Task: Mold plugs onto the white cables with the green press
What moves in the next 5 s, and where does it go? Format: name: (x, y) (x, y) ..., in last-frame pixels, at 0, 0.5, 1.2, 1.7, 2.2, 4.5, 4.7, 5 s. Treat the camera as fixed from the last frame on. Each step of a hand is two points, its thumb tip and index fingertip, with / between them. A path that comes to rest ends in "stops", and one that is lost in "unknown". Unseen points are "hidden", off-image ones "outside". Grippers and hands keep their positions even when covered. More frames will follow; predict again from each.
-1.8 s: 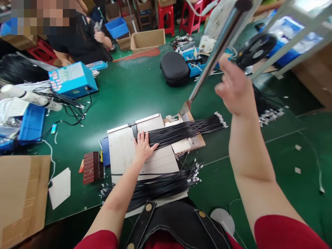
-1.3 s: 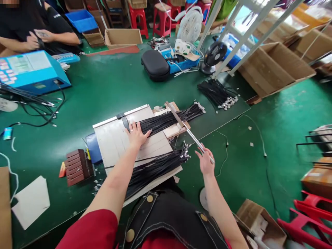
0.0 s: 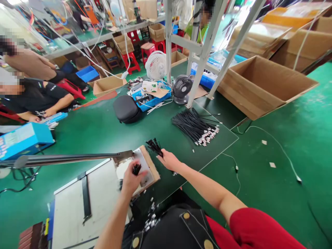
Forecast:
bundle of black cables: (156, 149) (163, 136) hidden hidden hidden hidden hidden hidden
bundle of black cables: hidden hidden hidden outside (99, 247) outside (95, 236) (130, 180)
left hand: (145, 169)/(141, 161) (166, 145)/(160, 137) (106, 238)/(106, 225) outside/(115, 228) (118, 237)/(122, 224) outside outside (92, 215)/(99, 211)
right hand: (157, 160)/(157, 158) (172, 151)/(172, 146) (135, 226)/(133, 214) outside/(137, 232) (125, 232)/(124, 215) unknown

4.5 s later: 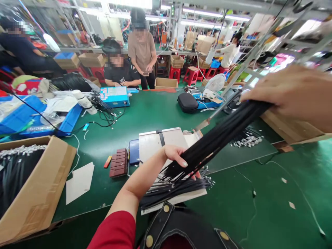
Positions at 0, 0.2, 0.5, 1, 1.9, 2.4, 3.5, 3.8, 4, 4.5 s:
bundle of black cables: (220, 136) (218, 146) (206, 140) (201, 147) (205, 141) (203, 141) stops
left hand: (185, 168)/(200, 171) (192, 161)/(198, 168) (184, 149)/(183, 151) (167, 142)/(165, 141) (182, 165)/(174, 155) (181, 165)/(174, 153) (178, 165)/(171, 153) (175, 164)/(170, 152) (170, 159)/(168, 150) (173, 162)/(169, 152)

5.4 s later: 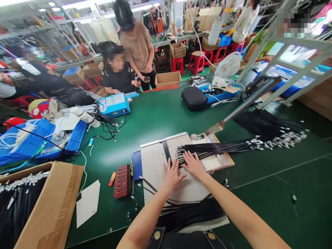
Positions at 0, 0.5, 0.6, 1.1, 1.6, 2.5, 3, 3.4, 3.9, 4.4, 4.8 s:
left hand: (185, 172)/(179, 160) (186, 171)/(177, 159) (185, 171)/(176, 159) (179, 171)/(174, 159) (182, 170)/(177, 159) (185, 163)/(179, 153) (183, 170)/(176, 159) (175, 163)/(170, 154) (181, 168)/(176, 158) (183, 159)/(178, 149) (181, 159)/(176, 151)
right hand: (183, 163)/(183, 154) (183, 162)/(182, 154) (183, 162)/(182, 154) (175, 166)/(172, 158) (179, 163)/(178, 155) (184, 156)/(184, 147) (183, 160)/(183, 151) (173, 165)/(169, 156) (180, 159)/(180, 151) (185, 153)/(184, 146) (184, 154)/(184, 148)

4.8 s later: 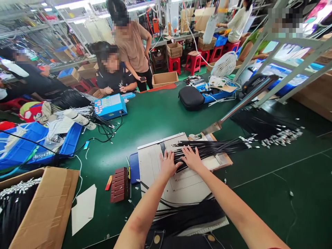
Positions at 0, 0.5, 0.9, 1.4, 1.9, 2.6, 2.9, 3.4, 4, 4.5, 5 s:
left hand: (180, 161)/(174, 152) (179, 162)/(172, 153) (178, 165)/(172, 155) (178, 167)/(172, 156) (173, 159)/(168, 150) (177, 162)/(172, 153) (178, 162)/(172, 154) (181, 154)/(175, 147) (185, 157)/(179, 148) (180, 156)/(174, 147) (177, 161)/(172, 153)
right hand: (183, 155)/(182, 148) (182, 154)/(181, 148) (180, 153)/(179, 147) (176, 155)/(176, 149) (171, 158)/(169, 150) unknown

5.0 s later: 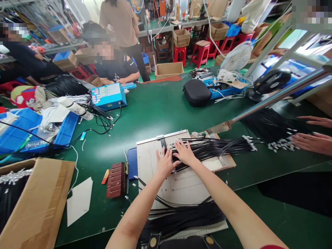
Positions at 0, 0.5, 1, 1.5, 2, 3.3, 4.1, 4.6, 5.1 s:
left hand: (177, 159)/(173, 150) (177, 156)/(172, 146) (177, 152)/(172, 144) (169, 150)/(163, 143) (174, 152)/(163, 135) (170, 158)/(157, 146) (173, 159)/(159, 145) (170, 157)/(160, 145) (173, 160)/(161, 145)
right hand: (173, 152)/(174, 144) (179, 148)/(180, 140) (179, 147)/(180, 139) (191, 151)/(192, 143) stops

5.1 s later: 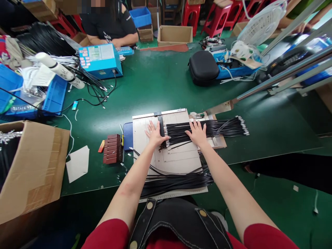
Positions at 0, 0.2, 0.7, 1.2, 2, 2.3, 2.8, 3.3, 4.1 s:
left hand: (168, 137)/(157, 122) (166, 137)/(156, 122) (166, 141)/(155, 125) (169, 142)/(157, 127) (168, 143)/(156, 129) (172, 149)/(160, 131) (165, 137)/(153, 126) (163, 128)/(154, 119) (161, 127)/(157, 120)

